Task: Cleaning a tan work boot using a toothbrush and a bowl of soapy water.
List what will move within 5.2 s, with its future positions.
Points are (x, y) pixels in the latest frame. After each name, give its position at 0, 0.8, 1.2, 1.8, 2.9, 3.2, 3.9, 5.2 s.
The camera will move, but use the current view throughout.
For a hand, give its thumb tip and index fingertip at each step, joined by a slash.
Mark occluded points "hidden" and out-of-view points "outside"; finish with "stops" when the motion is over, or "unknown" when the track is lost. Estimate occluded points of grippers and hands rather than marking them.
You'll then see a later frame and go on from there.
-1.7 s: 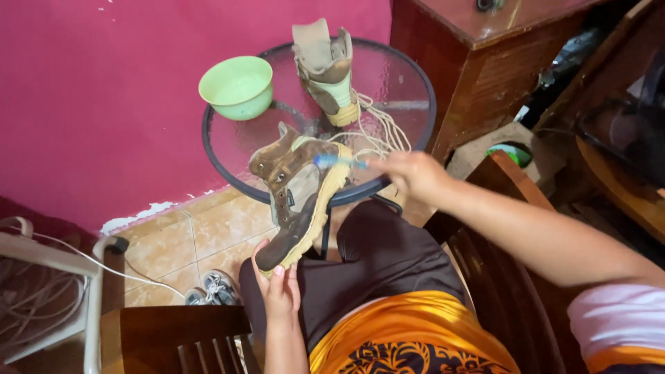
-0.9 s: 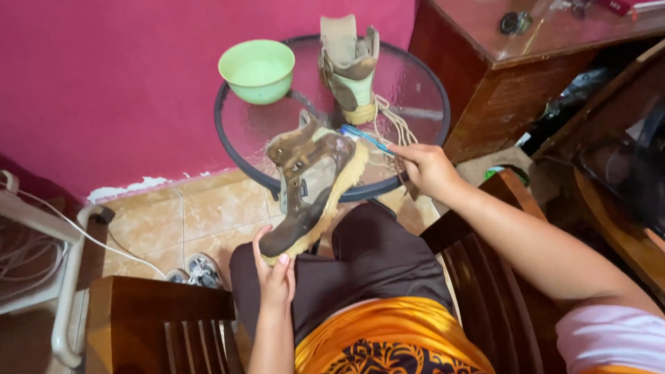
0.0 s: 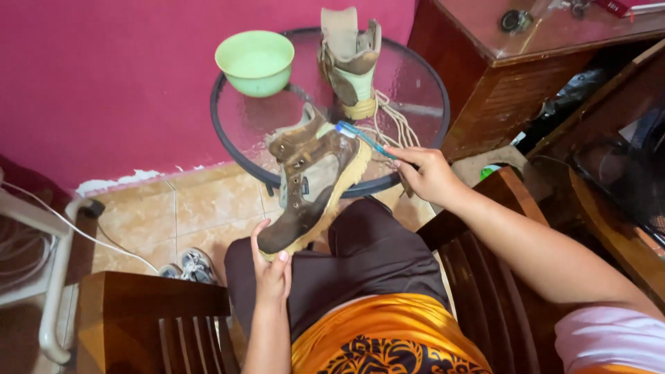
blue toothbrush: (370, 142) (355, 157) (356, 156) (354, 148) (337, 176) (346, 152) (323, 143) (328, 142)
left hand: (288, 252)/(266, 222) (300, 250)/(272, 225) (300, 250)/(277, 229) (312, 252)/(283, 230) (313, 253)/(282, 229) (311, 253)/(281, 228) stops
right hand: (397, 163)/(386, 149) (390, 179)/(376, 168) (387, 178)/(373, 162) (403, 167)/(375, 152) (393, 180)/(354, 172) (410, 157)/(364, 146) (379, 156)/(343, 142) (372, 163)/(346, 146)

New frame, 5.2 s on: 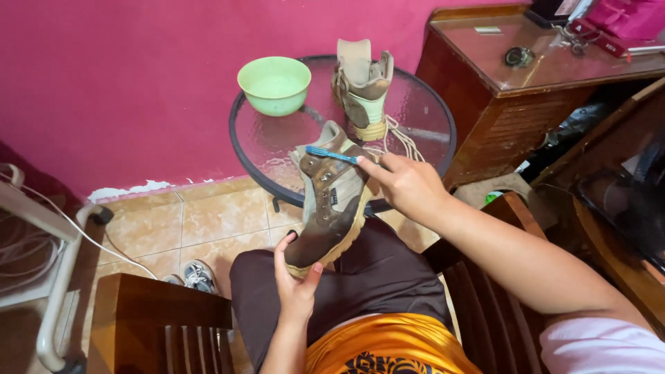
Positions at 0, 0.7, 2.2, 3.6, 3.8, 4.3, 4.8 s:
blue toothbrush: (343, 158) (350, 170) (361, 180) (351, 198) (362, 176) (368, 178) (393, 183)
left hand: (319, 261)/(293, 235) (326, 264)/(298, 235) (298, 257)/(292, 235) (310, 252)/(286, 235) (311, 252)/(287, 236) (313, 253)/(289, 235) (323, 255)/(293, 232)
right hand: (383, 179)/(361, 162) (392, 187)/(370, 173) (406, 201)/(378, 186) (394, 210)/(375, 203) (402, 199)/(384, 187) (411, 197)/(393, 184) (429, 213)/(412, 199)

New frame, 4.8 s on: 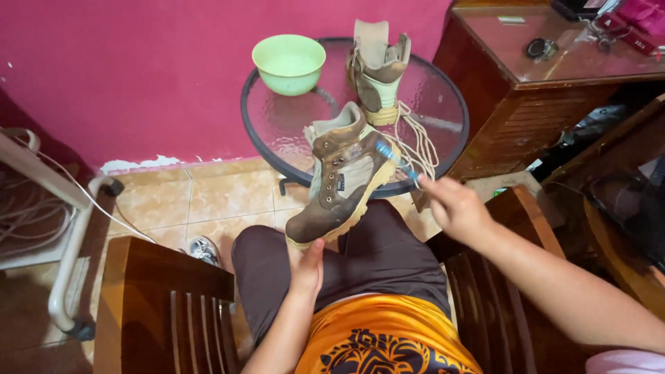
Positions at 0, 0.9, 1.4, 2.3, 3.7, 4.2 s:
blue toothbrush: (402, 166) (365, 224) (380, 210) (379, 182) (402, 166) (412, 155)
left hand: (327, 233)/(299, 209) (336, 245)/(301, 221) (346, 245)/(304, 217) (339, 245)/(297, 215) (304, 231)/(291, 210) (304, 231)/(291, 212)
right hand: (436, 199)/(420, 183) (409, 240)/(392, 233) (421, 230)/(406, 221) (424, 205)/(404, 192) (432, 188)/(419, 179) (440, 178)/(430, 173)

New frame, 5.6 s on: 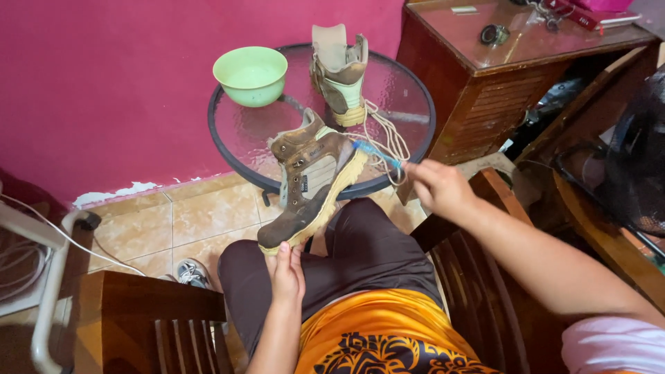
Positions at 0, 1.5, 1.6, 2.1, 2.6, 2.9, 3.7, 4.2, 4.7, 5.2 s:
blue toothbrush: (384, 157) (382, 162) (369, 184) (372, 173) (362, 188) (348, 213) (343, 223) (354, 201) (369, 179) (370, 183)
left hand: (285, 241)/(272, 228) (288, 241)/(269, 226) (288, 241)/(269, 227) (289, 242)/(268, 225) (306, 243)/(279, 222) (316, 244)/(287, 229) (318, 239)/(293, 227) (321, 245)/(291, 232) (321, 246)/(291, 233) (311, 240)/(285, 227)
right hand: (414, 179)/(405, 175) (413, 183)/(403, 177) (404, 197)/(391, 194) (410, 188)/(398, 183) (399, 204)/(388, 197) (387, 224)/(377, 218) (385, 232)/(368, 225) (395, 219)/(384, 211) (408, 195)/(395, 188) (408, 198)/(392, 192)

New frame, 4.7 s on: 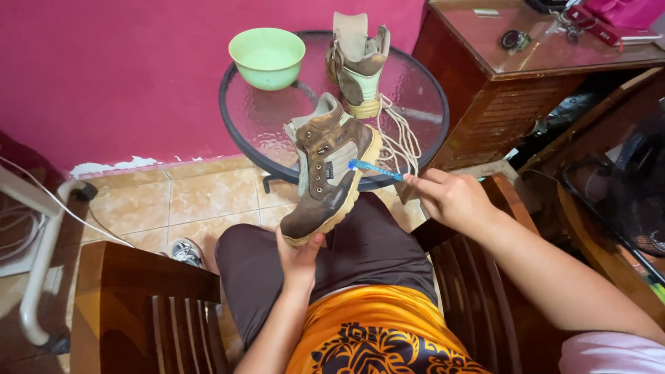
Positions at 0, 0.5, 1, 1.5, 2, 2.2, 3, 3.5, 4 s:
blue toothbrush: (382, 171) (383, 175) (359, 208) (366, 196) (366, 204) (378, 179) (377, 184) (374, 186) (361, 212)
right hand: (421, 191)/(408, 182) (421, 194)/(406, 187) (399, 225)/(385, 218) (409, 211)/(405, 209) (403, 221)/(394, 215) (414, 195)/(404, 189) (418, 202)/(403, 195) (415, 210)/(401, 199) (401, 224)/(382, 214)

